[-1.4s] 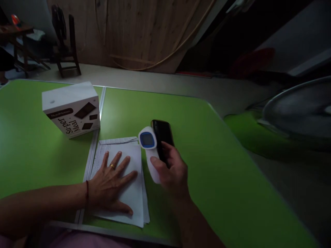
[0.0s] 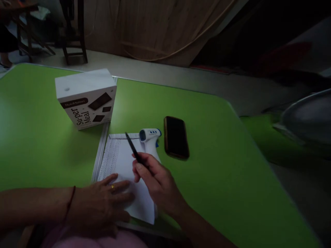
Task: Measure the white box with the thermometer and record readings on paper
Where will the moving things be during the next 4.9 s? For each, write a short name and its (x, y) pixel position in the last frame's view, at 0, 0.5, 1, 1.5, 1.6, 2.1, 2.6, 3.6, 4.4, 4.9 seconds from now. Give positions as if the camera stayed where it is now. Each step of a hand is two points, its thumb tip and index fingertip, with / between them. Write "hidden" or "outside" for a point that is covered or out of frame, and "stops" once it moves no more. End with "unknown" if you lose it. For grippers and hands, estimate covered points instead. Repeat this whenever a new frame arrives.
white Super Meal box: (87, 100) (87, 100) (94, 103) (110, 125) (110, 127) (110, 127) (108, 126) (114, 129) (91, 102) (100, 106)
white and blue infrared thermometer: (151, 143) (151, 143) (151, 143) (150, 138) (159, 135) (145, 134) (133, 138) (159, 138) (157, 141) (157, 141)
black pen: (134, 150) (140, 171) (127, 180) (112, 178) (112, 178) hidden hidden hidden (102, 163) (105, 164)
left hand: (122, 239)/(129, 223) (72, 129)/(65, 116) (85, 119)/(86, 116) (102, 143)/(100, 126) (102, 145)/(101, 124) (102, 145)/(103, 128) (101, 145)/(101, 137) (103, 148)/(102, 129) (90, 126)/(78, 109) (92, 135)/(84, 123)
right hand: (136, 162)/(130, 159) (137, 173)/(128, 175) (120, 176)/(120, 166) (146, 145)/(151, 143) (152, 144)/(154, 140) (141, 143)/(134, 145) (130, 143)/(123, 147) (149, 142)/(152, 139) (123, 160)/(118, 159) (122, 164)/(119, 167)

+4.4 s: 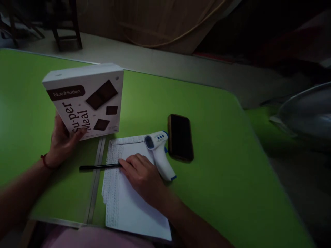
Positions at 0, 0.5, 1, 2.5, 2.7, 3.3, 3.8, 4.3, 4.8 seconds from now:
white Super Meal box: (87, 102) (98, 108) (89, 103) (84, 97) stops
black pen: (101, 167) (104, 169) (162, 163) (160, 160) stops
left hand: (86, 128)/(71, 108) (89, 139)/(79, 128) (92, 129)/(73, 105) (132, 210)/(137, 163) (132, 210)/(137, 163) (133, 210)/(134, 166) unknown
right hand: (124, 164)/(119, 162) (123, 171)/(120, 173) (137, 152)/(137, 149) (137, 148)/(137, 152) stops

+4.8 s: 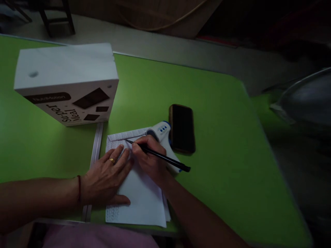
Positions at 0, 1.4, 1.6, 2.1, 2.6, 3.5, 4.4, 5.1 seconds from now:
black pen: (158, 155) (158, 156) (158, 156) (161, 155) (160, 155) (163, 155) (162, 156) (163, 162)

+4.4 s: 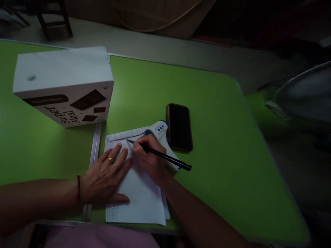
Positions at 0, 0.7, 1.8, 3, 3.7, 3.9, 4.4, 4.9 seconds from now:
white Super Meal box: (66, 89) (66, 89) (66, 90) (118, 145) (111, 146) stops
white and blue infrared thermometer: (161, 138) (161, 138) (161, 138) (159, 135) (165, 167) (149, 171) (145, 172) (146, 174)
black pen: (159, 154) (160, 160) (133, 177) (135, 187) stops
left hand: (128, 203)/(130, 160) (129, 203)/(131, 160) (71, 120)/(60, 101) (101, 165)/(103, 143) (101, 162)/(99, 140) stops
right hand: (137, 143)/(137, 147) (137, 144)/(136, 146) (130, 175)/(126, 151) (153, 139)/(153, 134) (160, 175)/(142, 162) (139, 175)/(126, 164) (132, 175)/(125, 170) (134, 174)/(129, 171)

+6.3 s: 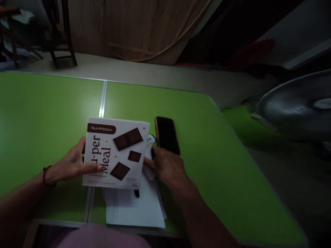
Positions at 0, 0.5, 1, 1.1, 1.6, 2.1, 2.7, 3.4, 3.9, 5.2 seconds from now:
white Super Meal box: (115, 153) (83, 116) stops
black pen: (137, 193) (134, 176) (131, 169) (140, 173) (169, 172) (151, 170) (149, 167) stops
left hand: (103, 167)/(101, 147) (86, 138)/(77, 126) (108, 168)/(108, 156) (119, 191)/(121, 171) (116, 197)/(124, 175) (142, 235)/(149, 212) (135, 200)/(128, 167) stops
right hand: (141, 155)/(149, 159) (132, 169)/(129, 164) (128, 167)/(127, 156) (129, 165)/(130, 162) (146, 164)/(138, 160) (130, 160)/(130, 157) (130, 157)/(128, 159) stops

